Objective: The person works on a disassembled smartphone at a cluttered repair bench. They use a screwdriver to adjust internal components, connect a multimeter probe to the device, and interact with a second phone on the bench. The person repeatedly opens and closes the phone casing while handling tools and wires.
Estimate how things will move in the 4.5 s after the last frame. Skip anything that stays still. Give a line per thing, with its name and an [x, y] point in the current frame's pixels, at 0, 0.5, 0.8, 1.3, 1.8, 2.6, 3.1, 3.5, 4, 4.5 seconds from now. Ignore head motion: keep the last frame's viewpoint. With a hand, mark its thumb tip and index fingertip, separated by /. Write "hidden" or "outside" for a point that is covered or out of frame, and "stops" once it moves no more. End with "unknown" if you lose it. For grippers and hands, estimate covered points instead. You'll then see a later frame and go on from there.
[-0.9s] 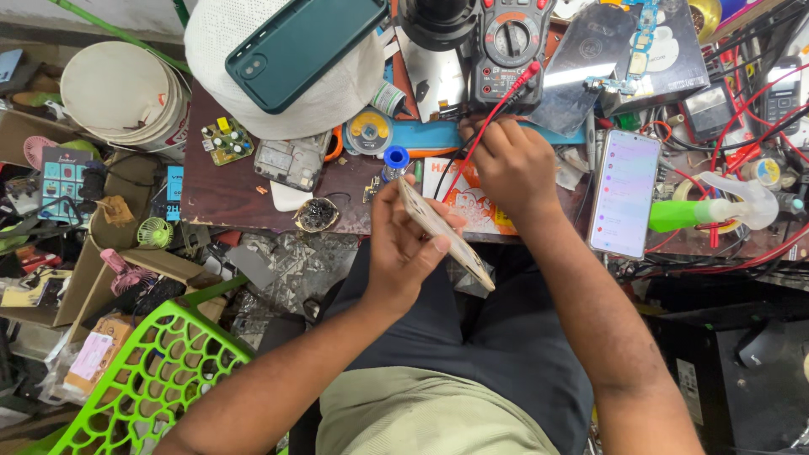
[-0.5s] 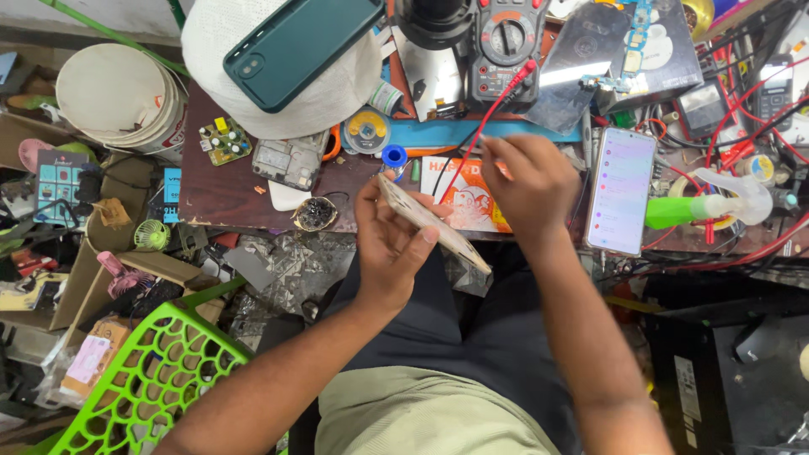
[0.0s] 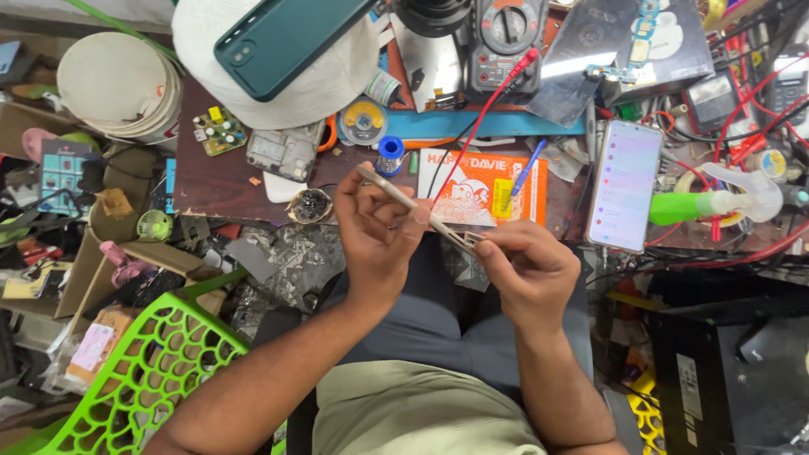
gold and white phone chassis: [420, 212] [408, 214] [413, 228] [360, 205] [440, 227] [445, 237] [438, 230] [435, 228] [431, 229] [409, 223]
silver-backed phone display panel: [430, 67] [430, 67] [430, 67] [430, 67] [430, 67] [430, 67] [430, 67] [429, 62] [487, 155] [497, 211]
left hand: [421, 213]/[368, 167] [437, 239]/[365, 174] [448, 257]/[374, 186] [312, 202]/[367, 149] [402, 208]/[431, 188] [428, 220]/[436, 194] [422, 211]/[432, 191] [418, 211]/[427, 192] [413, 211]/[419, 189] [388, 208]/[385, 179]
right hand: [483, 245]/[487, 240] [462, 255]/[470, 245] [457, 257]/[466, 241] [495, 235]/[498, 221] [492, 240]/[482, 220] [481, 127]/[478, 116] [443, 109]/[445, 112] [444, 102]/[443, 97] [509, 203]/[509, 201] [529, 248]/[530, 248]

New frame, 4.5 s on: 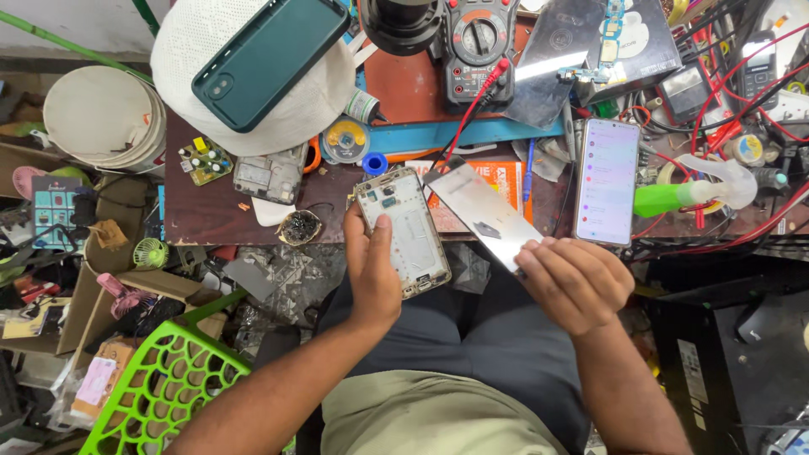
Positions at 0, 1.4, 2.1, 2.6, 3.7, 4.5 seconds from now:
gold and white phone chassis: [403, 234] [418, 241] [423, 243] [423, 243] [418, 240] [411, 236]
silver-backed phone display panel: [487, 217] [472, 206] [463, 189] [468, 195] stops
left hand: [381, 221]/[376, 192] [420, 237]/[407, 202] [424, 232]/[411, 197] [424, 232]/[411, 196] [420, 231]/[409, 196] [412, 229]/[395, 191]
right hand: [522, 250]/[523, 249] [492, 240]/[501, 197] [488, 235]/[484, 204] [472, 230]/[474, 186] [519, 209]/[517, 192] [494, 242]/[507, 242]

